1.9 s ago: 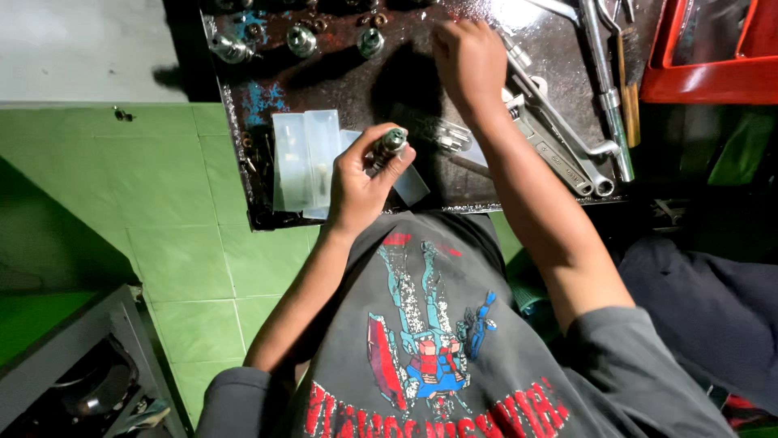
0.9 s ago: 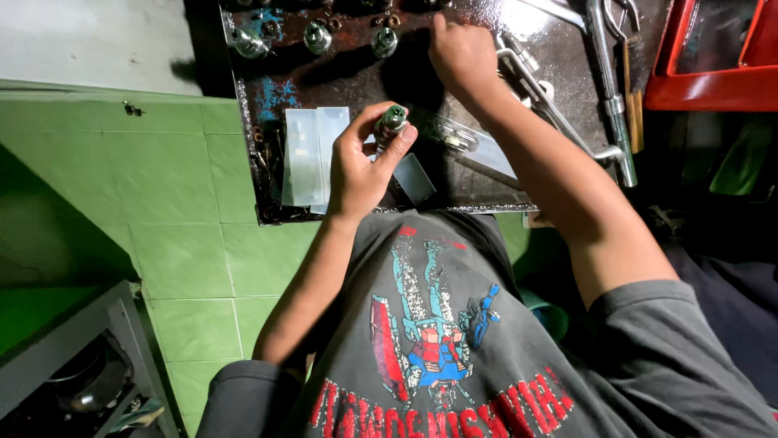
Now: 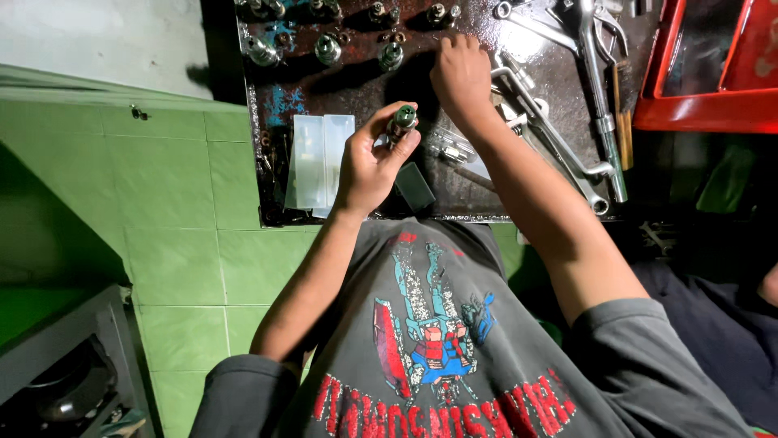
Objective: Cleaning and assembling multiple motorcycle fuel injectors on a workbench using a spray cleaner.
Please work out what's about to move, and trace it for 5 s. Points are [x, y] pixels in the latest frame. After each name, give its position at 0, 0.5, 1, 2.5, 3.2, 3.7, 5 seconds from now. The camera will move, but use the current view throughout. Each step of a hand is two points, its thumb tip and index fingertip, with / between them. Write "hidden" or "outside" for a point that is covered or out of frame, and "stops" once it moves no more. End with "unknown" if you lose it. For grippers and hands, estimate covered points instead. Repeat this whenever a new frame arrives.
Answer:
steel fuel injector body: [402, 122] [406, 118] [445, 109] [371, 145] [400, 142] [381, 148] [423, 145]
left hand: [415, 134]/[413, 109] [424, 126]/[417, 99] [451, 120]/[448, 92] [390, 151]/[386, 136] [422, 151]/[420, 129] [401, 153]/[397, 140] [437, 154]/[437, 129]
right hand: [445, 59]/[449, 52] [455, 76]/[454, 88] [481, 112]/[475, 114] [435, 57]/[434, 53] [455, 118]/[455, 108] [474, 121]/[472, 115] [456, 135]/[463, 129]

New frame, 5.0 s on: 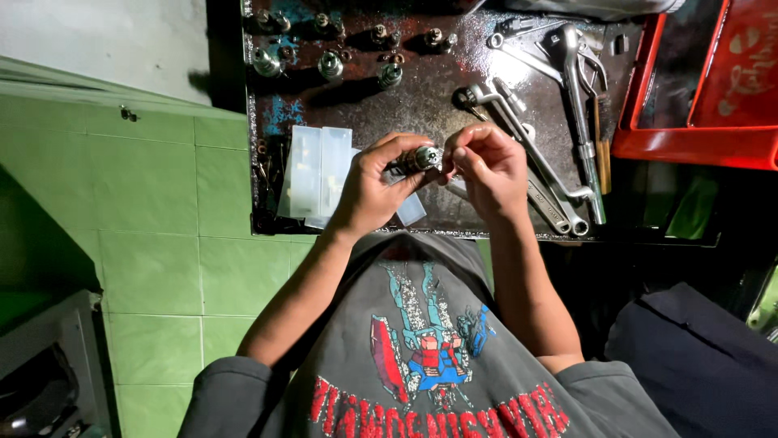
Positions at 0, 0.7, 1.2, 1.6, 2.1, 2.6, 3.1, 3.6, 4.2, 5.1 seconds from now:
steel fuel injector body: [419, 159] [428, 158] [443, 149] [446, 89] [444, 90] [437, 92] stops
small metal injector cap nut: [450, 41] [450, 41] [450, 41] [450, 41] [459, 46] [469, 51] [530, 142] [673, 235] [702, 206] [700, 206]
left hand: [431, 168]/[433, 145] [443, 171]/[445, 142] [461, 161]/[460, 138] [450, 96]/[459, 80] [443, 98]/[446, 76] [444, 124]/[426, 83] [483, 158]/[485, 154] [636, 220]/[642, 210] [660, 234]/[686, 190] [661, 228]/[685, 191]
right hand: [451, 151]/[457, 147] [454, 152]/[455, 149] [469, 149]/[467, 144] [484, 75]/[480, 55] [466, 51]/[458, 33] [448, 62]/[454, 30] [519, 146]/[526, 132] [647, 221]/[662, 219] [686, 203]/[693, 193] [648, 214]/[665, 204]

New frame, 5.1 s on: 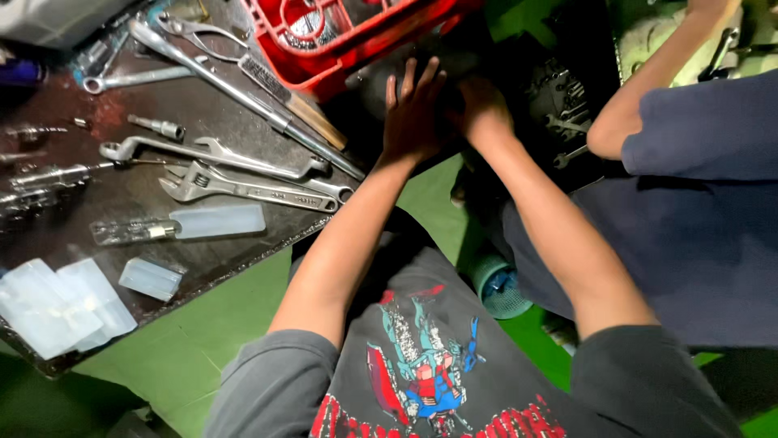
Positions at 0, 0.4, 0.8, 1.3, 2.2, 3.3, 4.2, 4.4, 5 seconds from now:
small metal injector cap nut: [472, 78] [475, 77] [464, 91] [415, 93] [413, 71] hidden hidden [126, 241] [118, 238]
left hand: [452, 127]/[443, 73] [451, 135]/[441, 73] [415, 103]/[394, 63] [419, 127]/[391, 69] [422, 124]/[398, 63] [60, 297]/[61, 277] [122, 241]/[78, 212] [171, 226]/[169, 212] [145, 239]/[148, 215]
right hand: [450, 111]/[459, 89] [464, 85]/[465, 76] [458, 95]/[454, 81] [411, 98]/[413, 89] [402, 78]/[415, 71] outside [84, 200]/[84, 180] [137, 236]/[138, 228] [192, 85]/[204, 97]

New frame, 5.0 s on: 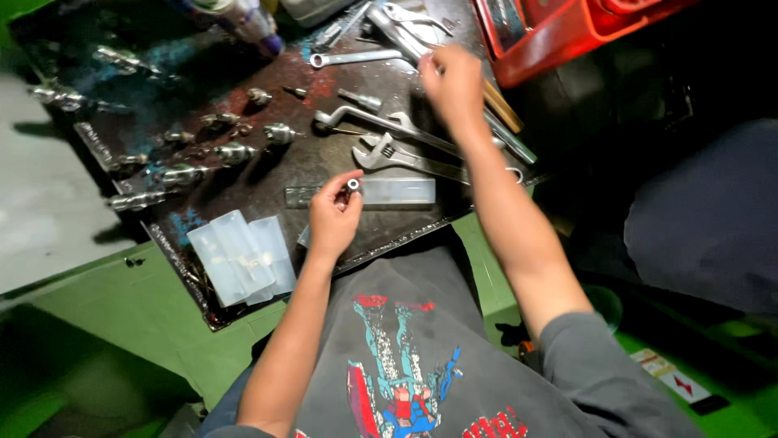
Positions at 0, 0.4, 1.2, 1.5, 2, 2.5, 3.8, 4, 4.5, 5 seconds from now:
small metal injector cap nut: [353, 186] [323, 221] [332, 144] [324, 155] [323, 158] [322, 159] [333, 166] [342, 167] hidden hidden
small scrap of sandpaper: hidden hidden [373, 132] [364, 139] [361, 143] [361, 143] [330, 147] [338, 166] hidden hidden
left hand: [354, 196]/[362, 174] [332, 230]/[337, 221] [369, 138]/[363, 128] [356, 142]/[353, 138] [363, 150]/[357, 144] [363, 150]/[355, 141] [348, 165]/[337, 126] [341, 170]/[345, 125] [344, 176]/[346, 119] [352, 173]/[362, 159]
right hand: [427, 60]/[431, 73] outside [381, 144]/[372, 123] [370, 142]/[367, 137] [361, 148]/[363, 139] [364, 148]/[364, 137] [349, 166]/[338, 150] [343, 176]/[336, 167] [351, 162]/[343, 152] [357, 165]/[350, 159]

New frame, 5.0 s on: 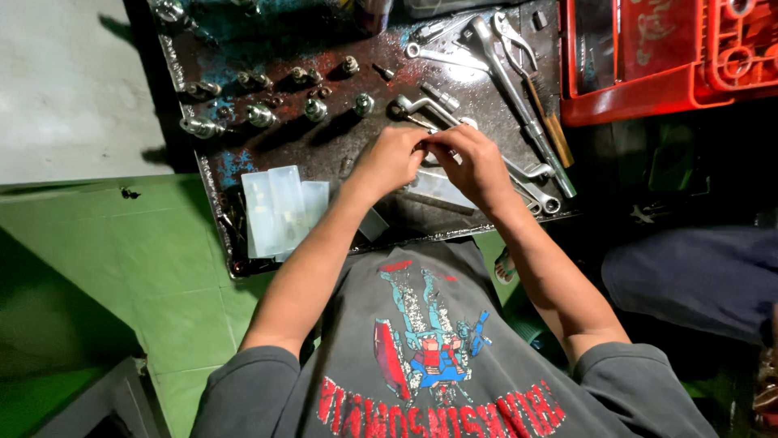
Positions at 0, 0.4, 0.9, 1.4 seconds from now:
small metal injector cap nut: hidden hidden [414, 151] [384, 156]
left hand: [417, 155]/[430, 145] [416, 155]/[422, 151] [412, 161]/[418, 150] [381, 163]/[389, 152]
right hand: [431, 147]/[428, 139] [427, 152]/[432, 149] [422, 149]/[424, 146] [392, 153]/[390, 149]

